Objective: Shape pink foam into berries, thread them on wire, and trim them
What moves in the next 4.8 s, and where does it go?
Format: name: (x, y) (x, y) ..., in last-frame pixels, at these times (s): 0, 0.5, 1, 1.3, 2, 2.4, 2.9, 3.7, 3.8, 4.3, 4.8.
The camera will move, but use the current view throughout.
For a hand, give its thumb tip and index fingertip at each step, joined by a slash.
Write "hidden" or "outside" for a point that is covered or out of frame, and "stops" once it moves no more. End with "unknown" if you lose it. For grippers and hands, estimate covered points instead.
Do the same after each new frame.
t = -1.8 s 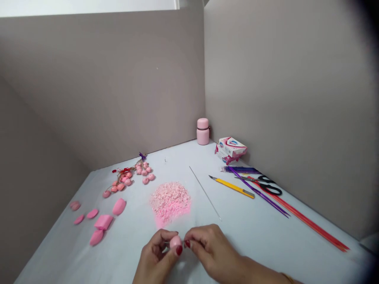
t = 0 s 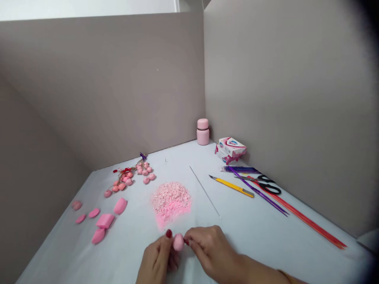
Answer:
pink foam berry: (178, 242) (179, 244) (178, 242) (180, 243) (179, 245) (179, 244) (178, 243) (175, 242) (174, 242) (156, 230) (150, 233)
thin bent wire: hidden hidden hidden hidden hidden hidden hidden (182, 241) (181, 241) (180, 235) (179, 230)
left hand: (174, 233)/(178, 251) (174, 237)/(177, 252) (171, 234)/(171, 223) (173, 235)/(169, 219) (173, 235)/(174, 223) (176, 238)/(182, 247) (180, 243)/(176, 225) (179, 239)/(184, 241) (177, 238)/(182, 246) (152, 225)/(161, 219) (146, 227)/(153, 224)
right hand: (190, 240)/(185, 253) (191, 239)/(184, 251) (191, 238)/(183, 251) (190, 239)/(184, 253) (190, 241)/(185, 255) (190, 240)/(184, 252) (191, 240)/(185, 252) (190, 241)/(185, 253) (190, 242)/(185, 255) (192, 235)/(187, 246) (200, 231)/(194, 240)

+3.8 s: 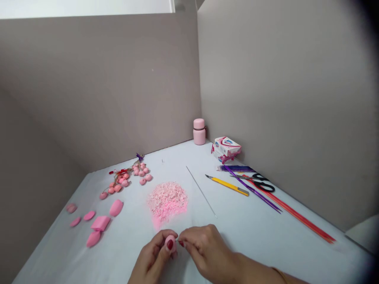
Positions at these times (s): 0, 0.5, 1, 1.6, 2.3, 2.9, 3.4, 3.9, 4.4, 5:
pink foam berry: (170, 243) (152, 231) (145, 234) (152, 232) (173, 240) (157, 229) (161, 229) (173, 239) stops
thin bent wire: (177, 241) (177, 235) (176, 230) (176, 232) (180, 240) (178, 232) (179, 232) hidden hidden hidden
left hand: (173, 238)/(178, 247) (148, 227)/(157, 220) (142, 229)/(149, 226) (146, 228)/(155, 225) (177, 243)/(174, 236) (158, 226)/(159, 221) (160, 228)/(162, 218) (178, 240)/(173, 235) (179, 243)/(175, 236) (179, 242)/(175, 232)
right hand: (186, 242)/(181, 255) (188, 235)/(183, 246) (196, 230)/(191, 239) (193, 232)/(181, 235) (189, 243)/(181, 252) (189, 233)/(184, 243) (189, 233)/(182, 241) (186, 239)/(183, 250) (180, 243)/(185, 249) (177, 244)/(184, 246)

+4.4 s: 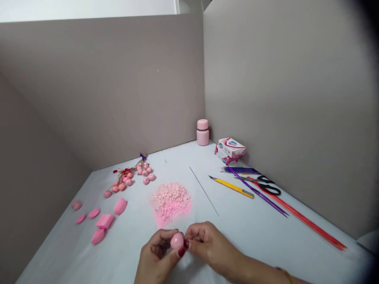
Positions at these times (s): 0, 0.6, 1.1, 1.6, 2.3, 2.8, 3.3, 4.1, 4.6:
pink foam berry: (177, 241) (176, 239) (176, 237) (175, 242) (174, 243) (178, 239) (179, 241) (178, 242) (168, 244)
left hand: (184, 242)/(179, 235) (183, 241)/(179, 232) (175, 238)/(180, 228) (180, 245)/(177, 227) (172, 232)/(178, 238) (181, 240)/(181, 231) (182, 241)/(185, 242) (183, 241)/(184, 232) (177, 240)/(179, 236)
right hand: (184, 243)/(189, 249) (181, 243)/(187, 246) (183, 242)/(184, 255) (186, 243)/(185, 257) (188, 238)/(189, 248) (191, 237)/(192, 250) (192, 238)/(194, 250) (193, 237)/(190, 247) (194, 236)/(191, 245)

